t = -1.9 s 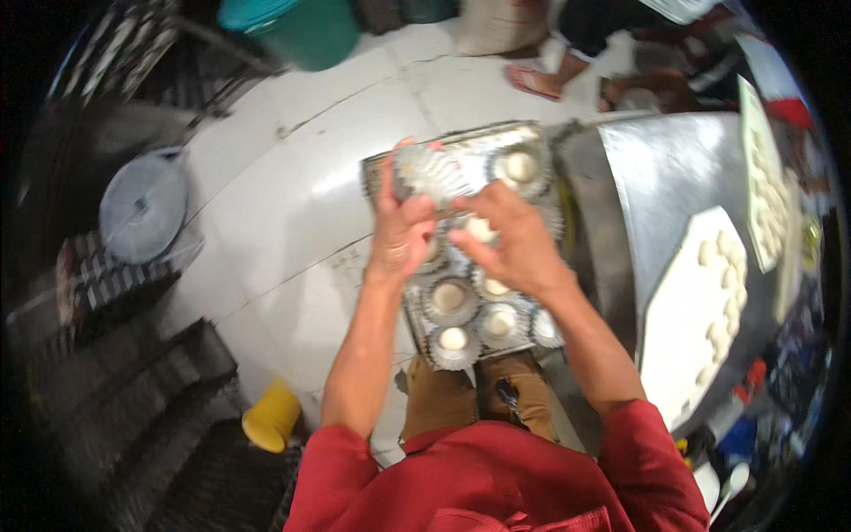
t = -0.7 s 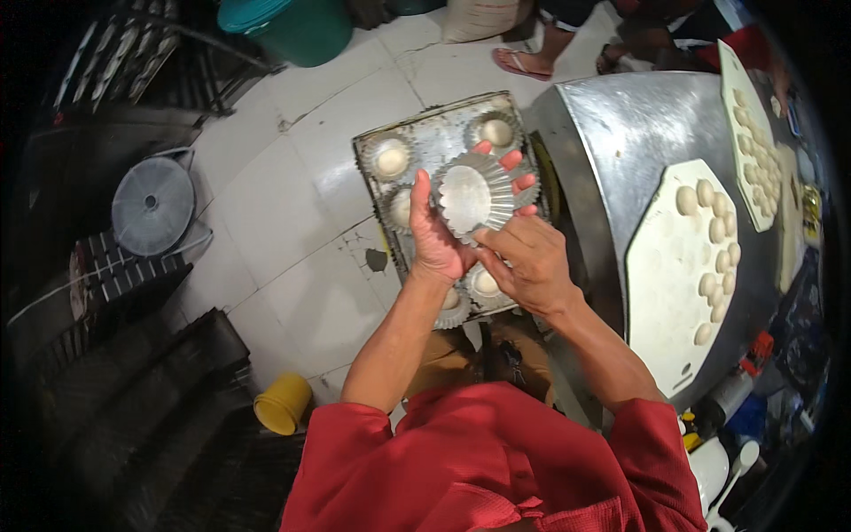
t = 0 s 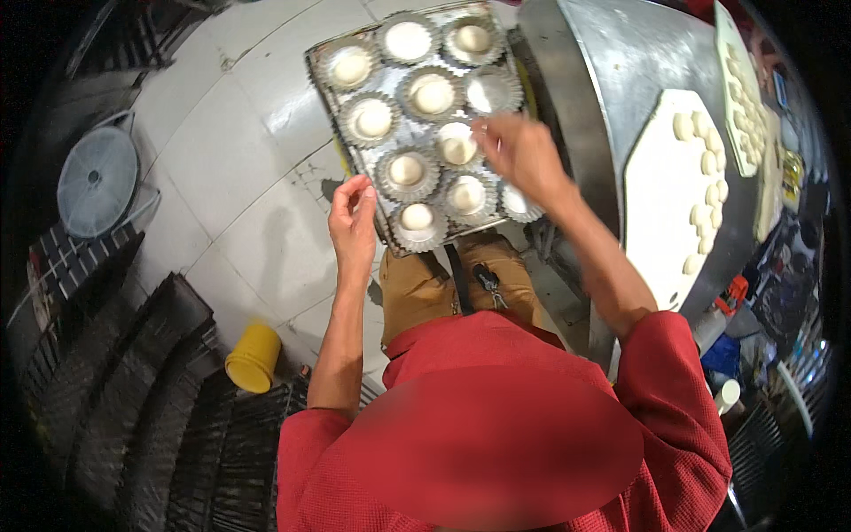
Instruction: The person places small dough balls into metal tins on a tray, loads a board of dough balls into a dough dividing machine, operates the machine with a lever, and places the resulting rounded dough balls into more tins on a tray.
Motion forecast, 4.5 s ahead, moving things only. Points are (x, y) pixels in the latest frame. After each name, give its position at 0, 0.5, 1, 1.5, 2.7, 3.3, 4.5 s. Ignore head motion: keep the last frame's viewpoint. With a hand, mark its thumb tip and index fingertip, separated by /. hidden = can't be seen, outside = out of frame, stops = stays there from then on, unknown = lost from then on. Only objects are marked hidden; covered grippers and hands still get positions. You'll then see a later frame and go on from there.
fluted metal tin: (491, 92) (491, 92) (491, 92) (491, 92) (491, 92) (491, 92) (648, 336)
small dough ball: (699, 214) (699, 214) (707, 226) hidden (426, 68) (415, 27) (415, 27)
small dough ball: (705, 229) (705, 229) (705, 229) (711, 257) (522, 142) stops
small dough ball: (706, 243) (706, 243) (706, 243) (707, 250) (524, 194) stops
left hand: (367, 190)/(363, 179) (655, 208)/(663, 195) (711, 234)/(714, 215) (717, 255)/(715, 238) (442, 73)/(429, 50) (454, 60)/(451, 38) (691, 373)/(697, 350)
right hand: (474, 142)/(477, 133) (701, 265)/(702, 258) (696, 265)/(699, 265) (712, 251)/(709, 250) (525, 195)/(529, 179) (517, 109)/(526, 110) (676, 360)/(719, 359)

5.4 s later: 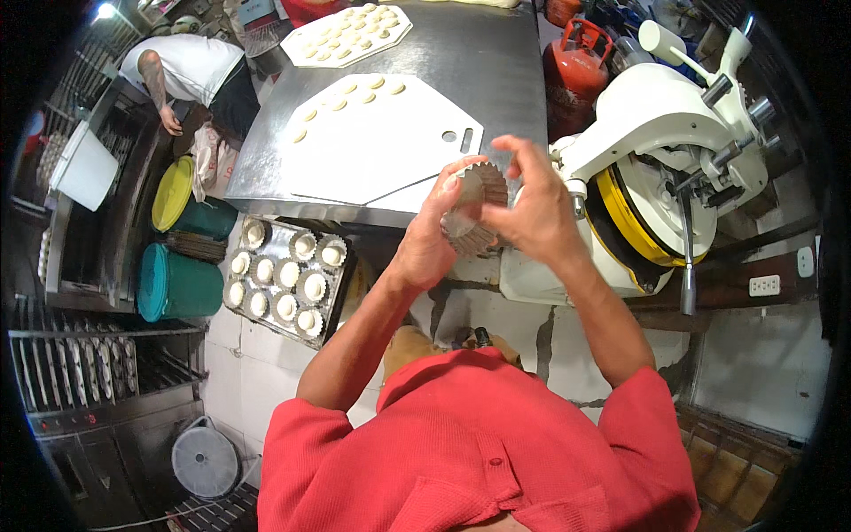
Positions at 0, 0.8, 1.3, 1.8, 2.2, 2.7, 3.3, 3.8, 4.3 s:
fluted metal tin: (475, 207) (466, 188) (452, 196) (448, 201) (440, 200) (454, 220) (444, 220) (386, 210) (325, 321)
small dough ball: hidden hidden hidden hidden hidden hidden (492, 178) (475, 202) hidden
left hand: (449, 175)/(481, 161) (434, 147)/(470, 138) (409, 148)/(454, 144) (412, 153)/(458, 153) (398, 151)/(448, 158) (430, 169)/(463, 173) (404, 169)/(446, 168) (344, 183)/(378, 178) (295, 300)/(316, 296)
right hand: (481, 205)/(506, 142) (448, 201)/(479, 129) (457, 171)/(484, 124) (449, 169)/(471, 110) (442, 194)/(456, 129) (454, 201)/(453, 133) (445, 197)/(467, 137) (443, 204)/(449, 180) (463, 252)/(464, 255)

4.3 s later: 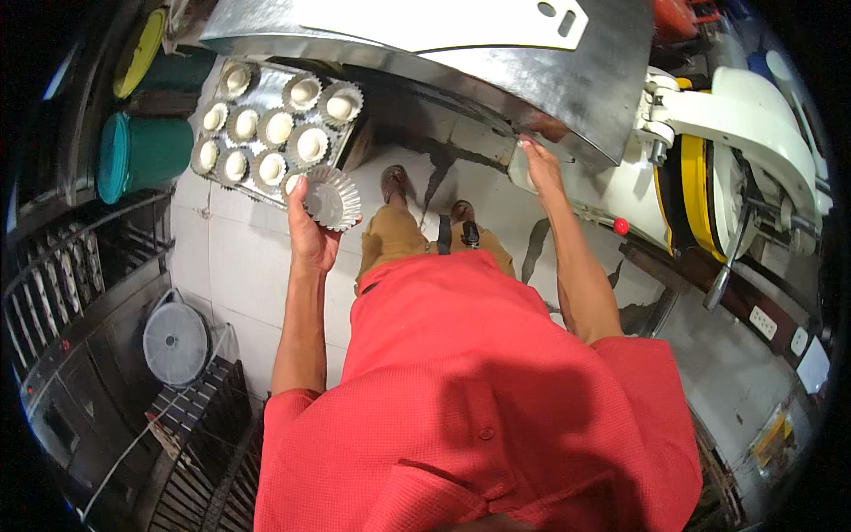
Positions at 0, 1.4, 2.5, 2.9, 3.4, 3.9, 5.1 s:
fluted metal tin: (328, 198) (333, 236) (292, 157) (265, 90) stops
small dough ball: hidden hidden (488, 197) (400, 157) (257, 94) (261, 98) (242, 95)
left hand: (298, 179)/(326, 172) (302, 214)/(333, 205) (233, 161)/(247, 149) (221, 109)/(216, 106) (252, 233)/(249, 232) (266, 224)/(276, 220) (252, 201)/(241, 196)
right hand: (522, 144)/(518, 145) (525, 138)/(529, 142) (480, 197)/(483, 182) (389, 157)/(393, 143) (250, 96)/(248, 88) (307, 93)/(323, 85) (240, 100)/(237, 82)

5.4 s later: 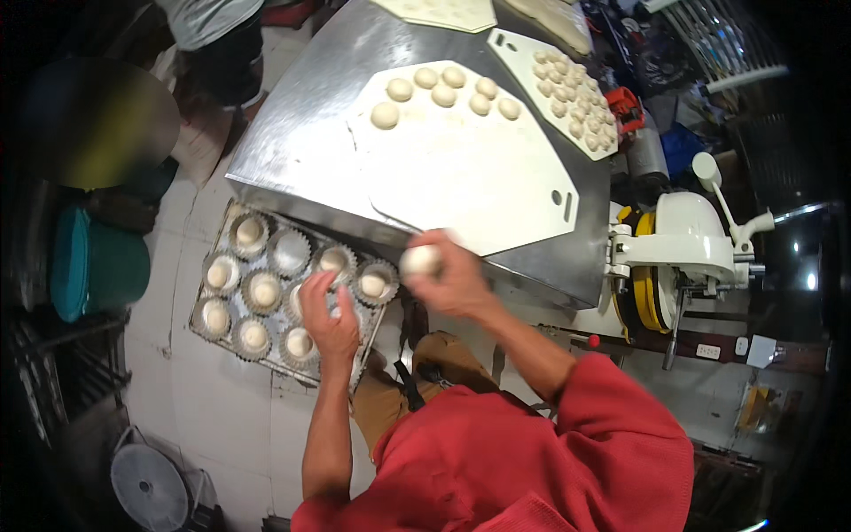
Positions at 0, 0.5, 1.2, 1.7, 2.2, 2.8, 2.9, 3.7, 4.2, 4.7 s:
small dough ball: (422, 261) (581, 194) (567, 245) (576, 261) (581, 240) (561, 237) (583, 267) (586, 249) (588, 238) (589, 237)
white octagonal dough board: (459, 153) (466, 150) (444, 136) stops
left hand: (342, 290)/(332, 273) (463, 197)/(448, 172) (453, 178)/(439, 151) (453, 179)/(438, 154) (455, 176)/(441, 151) (451, 179)/(438, 155) (449, 179)/(438, 154) (452, 175)/(439, 150) (456, 178)/(440, 154) (592, 237)/(594, 229)
right hand: (412, 277)/(416, 245) (579, 189)/(587, 187) (571, 240)/(575, 235) (581, 247)/(583, 247) (579, 232)/(583, 230) (562, 236)/(566, 234) (579, 253)/(583, 250) (571, 211)/(575, 211) (603, 217)/(594, 217) (596, 234)/(591, 229)

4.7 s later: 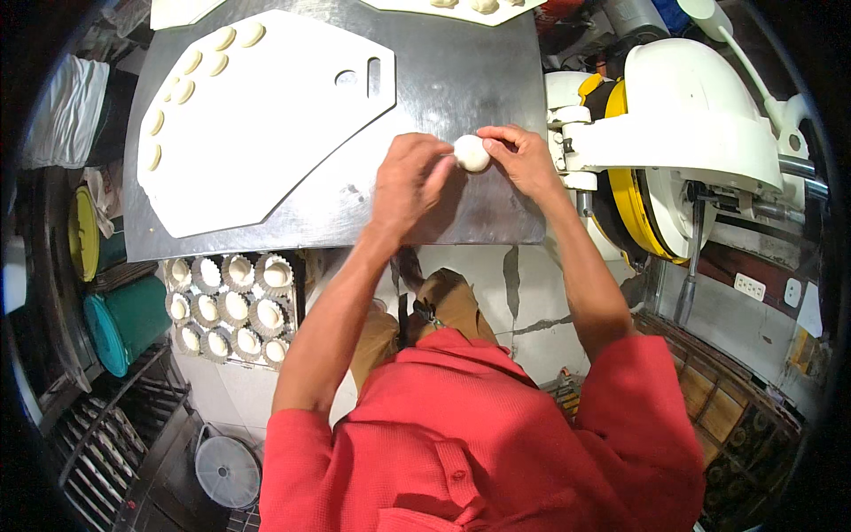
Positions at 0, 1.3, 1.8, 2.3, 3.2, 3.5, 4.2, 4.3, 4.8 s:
small dough ball: (471, 153) (467, 151) (485, 157) (504, 164) (375, 203) (256, 231) (248, 230) stops
left hand: (449, 163)/(447, 150) (473, 158)/(470, 151) (363, 244)/(363, 241) (370, 419)/(393, 405) (277, 392)/(284, 386) (274, 385)/(280, 378) (273, 390)/(277, 383) (269, 390)/(275, 383) (269, 403)/(278, 393)
right hand: (486, 143)/(481, 135) (488, 141)/(483, 133) (436, 127)/(447, 122) (456, 184)/(458, 179) (265, 319)/(255, 294) (200, 309)/(188, 301) (220, 306)/(220, 285) (230, 292)/(238, 271) (255, 251)/(277, 246)

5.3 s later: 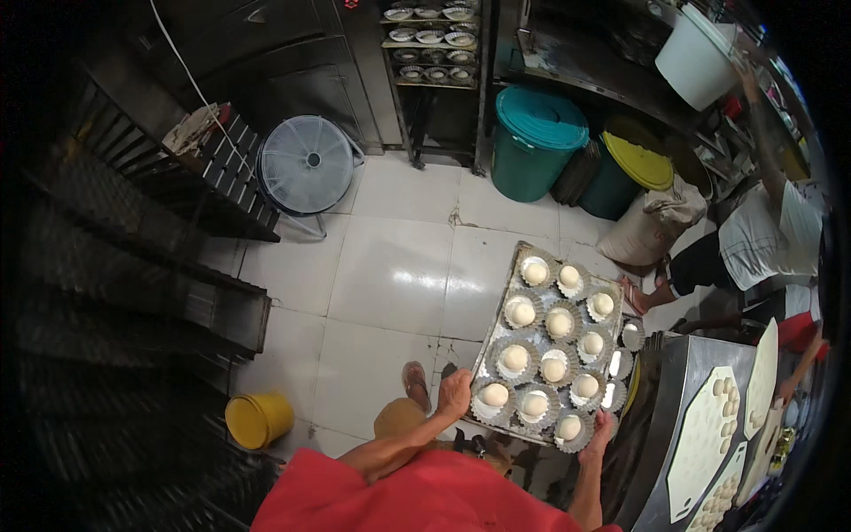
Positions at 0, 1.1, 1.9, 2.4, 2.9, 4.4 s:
metal baking tray of tins: (553, 346) (431, 141) (434, 125) hidden hidden hidden
left hand: (466, 377)/(470, 377) (379, 142)/(380, 150) (399, 127)/(401, 128) (406, 99)/(410, 99) (422, 199)/(424, 197) (717, 381)/(719, 366)
right hand: (608, 414)/(594, 409) (477, 151)/(473, 153) (472, 115)/(468, 119) (485, 178)/(483, 181) (464, 218)/(462, 227) (732, 425)/(732, 425)

